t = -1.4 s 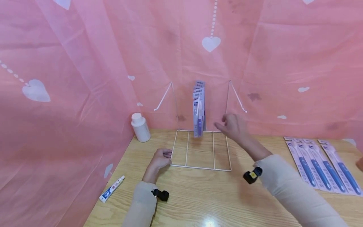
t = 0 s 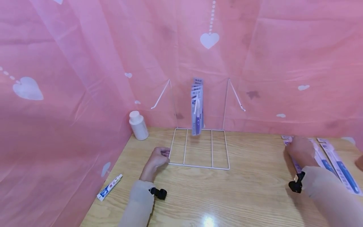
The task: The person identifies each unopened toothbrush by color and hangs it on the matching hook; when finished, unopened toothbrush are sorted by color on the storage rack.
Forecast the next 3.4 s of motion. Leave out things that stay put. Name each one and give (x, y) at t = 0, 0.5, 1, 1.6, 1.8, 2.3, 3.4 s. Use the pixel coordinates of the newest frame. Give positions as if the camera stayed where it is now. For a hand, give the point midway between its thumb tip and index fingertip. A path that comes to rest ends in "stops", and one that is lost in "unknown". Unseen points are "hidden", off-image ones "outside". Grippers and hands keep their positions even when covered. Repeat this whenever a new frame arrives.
packaged blue toothbrush: (296, 163) (296, 153) (285, 131) (268, 127) (258, 134) (243, 136) (229, 106)
right hand: (299, 146) (300, 136) (291, 114) (278, 112) (269, 119) (252, 124) (238, 95)

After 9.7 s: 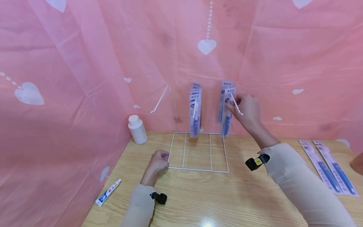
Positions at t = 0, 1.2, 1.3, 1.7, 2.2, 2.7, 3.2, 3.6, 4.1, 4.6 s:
packaged blue toothbrush: (227, 113) (225, 108) stops
packaged blue toothbrush: (319, 166) (319, 166) (319, 166) (319, 166) (319, 166) (316, 159) (310, 156) (318, 149) (326, 138) hidden
right hand: (237, 104) (240, 105) (245, 106) (296, 127) (321, 146) (314, 150) (315, 150) (321, 143) (320, 126) (314, 117)

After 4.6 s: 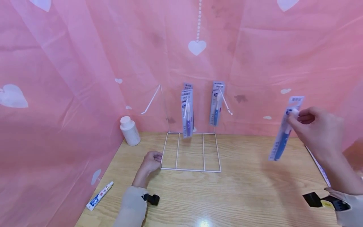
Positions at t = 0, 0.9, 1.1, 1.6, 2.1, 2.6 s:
packaged blue toothbrush: (285, 129) (233, 143) (229, 140) (219, 132) (215, 116) (214, 113)
right hand: (300, 117) (246, 131) (242, 129) (234, 120) (227, 104) (226, 103)

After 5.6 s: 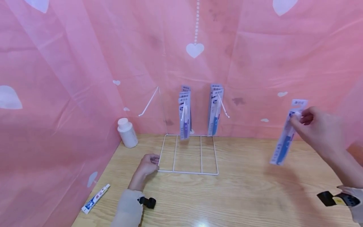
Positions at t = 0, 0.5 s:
packaged blue toothbrush: (288, 132) (255, 135)
right hand: (304, 119) (270, 124)

